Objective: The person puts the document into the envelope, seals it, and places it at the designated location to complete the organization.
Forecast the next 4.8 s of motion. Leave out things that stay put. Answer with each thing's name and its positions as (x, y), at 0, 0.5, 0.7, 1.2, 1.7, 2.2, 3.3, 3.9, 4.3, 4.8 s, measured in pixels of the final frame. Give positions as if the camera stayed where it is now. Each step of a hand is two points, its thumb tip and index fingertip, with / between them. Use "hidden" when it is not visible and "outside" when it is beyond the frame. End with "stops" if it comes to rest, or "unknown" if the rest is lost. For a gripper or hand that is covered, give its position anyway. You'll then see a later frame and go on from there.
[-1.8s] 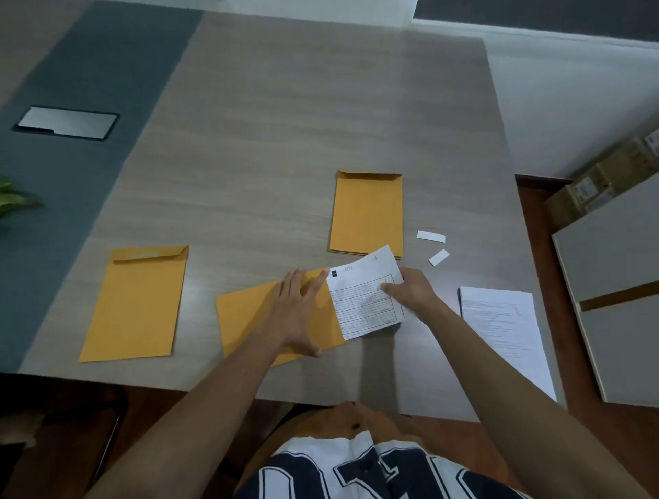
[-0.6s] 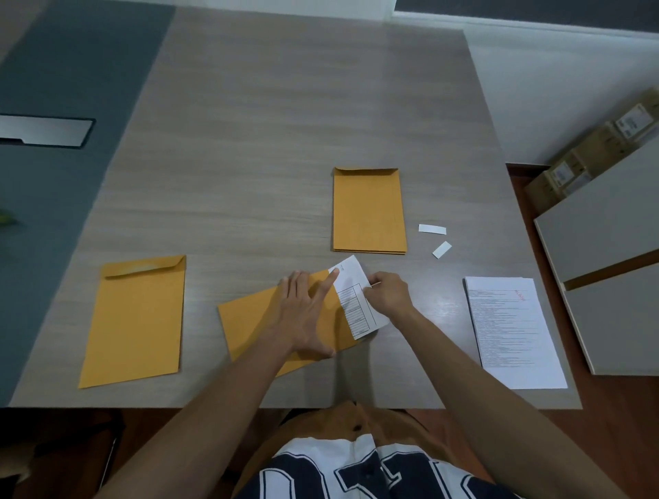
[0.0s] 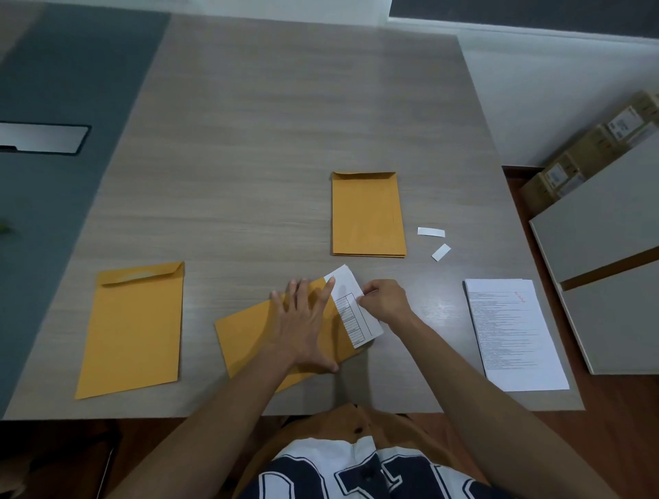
yellow paper envelope: (283, 334) (308, 319) (312, 317) (305, 313) (303, 313) (302, 320) (343, 342) (347, 347) (344, 356) (342, 356)
white document with printed table: (353, 307) (366, 311) (368, 313) (357, 301) hidden hidden hidden hidden hidden hidden
white adhesive backing strip: hidden hidden hidden hidden (363, 298) (363, 303) (434, 257) (437, 262) stops
left hand: (340, 363)/(328, 277) (356, 354)/(353, 267) (358, 354)/(358, 268) (350, 346)/(345, 269) (347, 345)/(344, 269) (348, 319)/(340, 276) (335, 299)/(313, 283) (329, 312)/(317, 258) (312, 338)/(320, 310) (311, 328)/(318, 296)
right hand: (359, 296)/(359, 297) (360, 303)/(363, 302) (364, 307)/(366, 303) (363, 297)/(363, 297) (370, 289)/(363, 285) (359, 297)/(359, 283) (435, 254)/(438, 248) (366, 299)/(360, 266) (372, 327)/(355, 295) (360, 318)/(342, 291)

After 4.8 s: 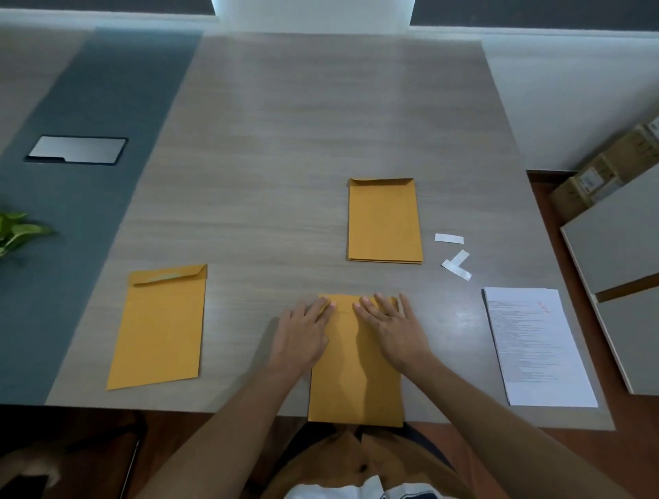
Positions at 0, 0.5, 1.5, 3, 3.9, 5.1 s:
yellow paper envelope: (355, 360) (358, 357) (353, 359) (364, 283) (384, 229) (380, 230)
left hand: (325, 332)/(332, 300) (344, 331)/(339, 306) (337, 331)/(333, 298) (350, 227)/(343, 223) (365, 177)/(358, 170) (386, 213)/(370, 181)
right hand: (374, 324)/(356, 296) (400, 328)/(383, 300) (366, 330)/(348, 301) (387, 234)/(403, 220) (397, 177)/(410, 168) (393, 198)/(396, 188)

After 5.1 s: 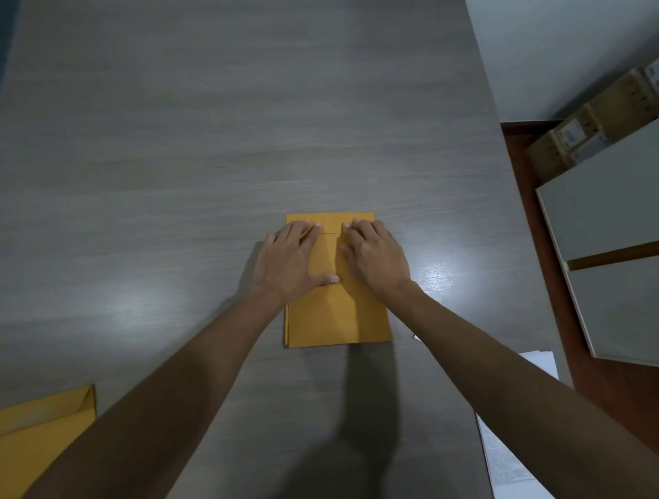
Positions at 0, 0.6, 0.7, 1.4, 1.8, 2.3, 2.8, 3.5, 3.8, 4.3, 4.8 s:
yellow paper envelope: (39, 437) (39, 437) (39, 437) (39, 437) (39, 437) (74, 448) (125, 424) (282, 443) (294, 428) (283, 431) (287, 446)
left hand: (338, 275)/(315, 221) (345, 294)/(316, 220) (344, 293)/(316, 221) (340, 284)/(310, 224) (284, 312)/(257, 273) (90, 461)/(40, 435) outside/(51, 479) outside/(271, 448) outside/(301, 423) (351, 450)/(351, 420) (360, 485)/(340, 414)
right hand: (347, 244)/(350, 227) (341, 260)/(348, 223) (341, 261)/(348, 223) (341, 258)/(347, 227) (295, 288)/(303, 260) (152, 415)/(156, 383) (101, 475)/(100, 444) (339, 434)/(335, 413) (381, 436)/(380, 411) (415, 447)/(416, 424) (369, 454)/(368, 417)

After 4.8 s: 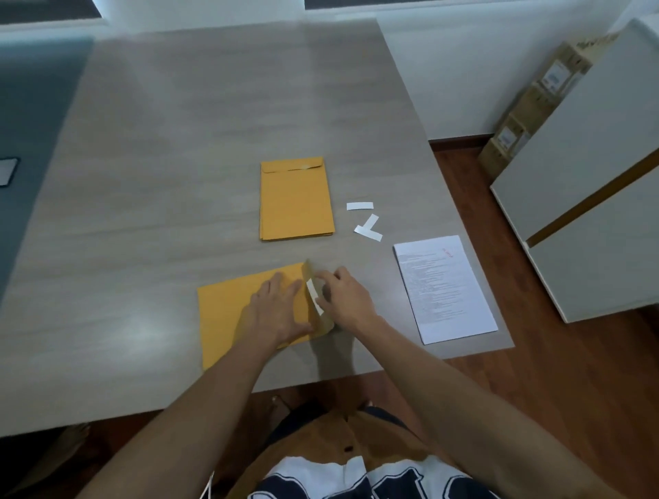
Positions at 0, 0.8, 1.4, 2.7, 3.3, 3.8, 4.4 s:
white adhesive backing strip: (315, 296) (323, 305) (351, 256) (374, 242) stops
left hand: (314, 322)/(298, 276) (311, 328)/(296, 277) (310, 330)/(295, 278) (429, 285)/(408, 282) (437, 283)/(429, 280) (431, 275)/(408, 263) (443, 286)/(427, 277)
right hand: (318, 293)/(317, 271) (317, 304)/(315, 285) (344, 259)/(358, 247) (458, 293)/(483, 283) (452, 298)/(477, 288) stops

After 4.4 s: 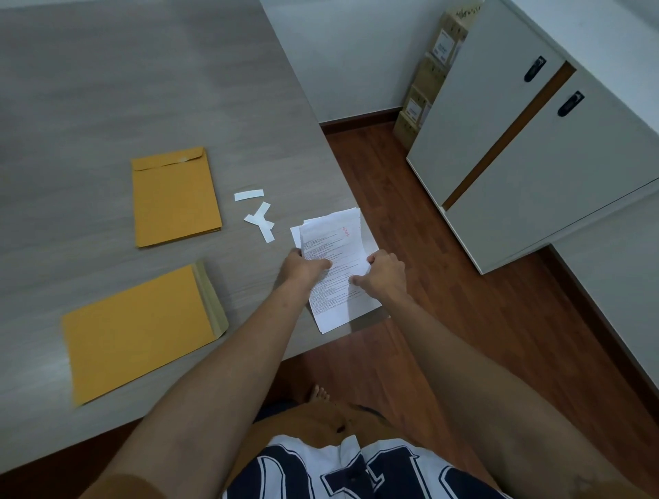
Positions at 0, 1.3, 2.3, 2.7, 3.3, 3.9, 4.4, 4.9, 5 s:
white printed sheets with red mark: (337, 268) (339, 268) (235, 240) (123, 245) (94, 310) (101, 310) (215, 275) (248, 275) (249, 278)
left hand: (333, 265)/(318, 259) (340, 259)/(314, 251) (225, 237)/(220, 231) (112, 252)/(108, 243) (75, 341)/(62, 326) (98, 338)/(87, 324) (155, 306)/(133, 290) (215, 313)/(165, 294) (214, 311)/(163, 294)
right hand: (349, 276)/(371, 259) (348, 278)/(370, 262) (274, 242)/(306, 238) (167, 243)/(182, 229) (131, 295)/(142, 279) (136, 310)/(146, 286) (240, 284)/(259, 267) (270, 281)/(288, 264) (269, 285)/(287, 266)

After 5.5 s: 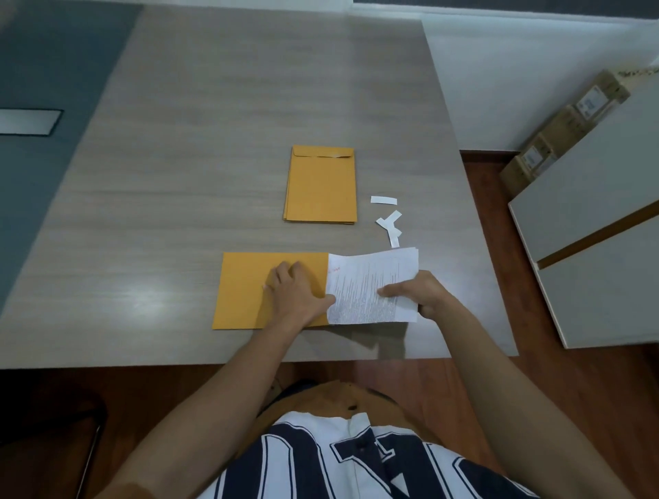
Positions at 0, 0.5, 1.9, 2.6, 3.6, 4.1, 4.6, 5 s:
yellow paper envelope: (274, 290) (272, 290) (272, 291) (287, 287) (301, 307) stops
white printed sheets with red mark: (372, 288) (360, 291) (347, 288) hidden hidden hidden hidden hidden
left hand: (332, 298)/(299, 265) (332, 303)/(302, 264) (308, 333)/(320, 248) (318, 329)/(331, 245) (303, 287)/(300, 264) (305, 278)/(311, 247) (312, 281)/(309, 248) (329, 291)/(335, 264)
right hand: (379, 297)/(384, 282) (354, 296)/(363, 283) (359, 284)/(356, 279) (335, 283)/(331, 283) (327, 291)/(329, 270) (315, 286)/(327, 268) (345, 301)/(352, 291) (343, 301)/(352, 290)

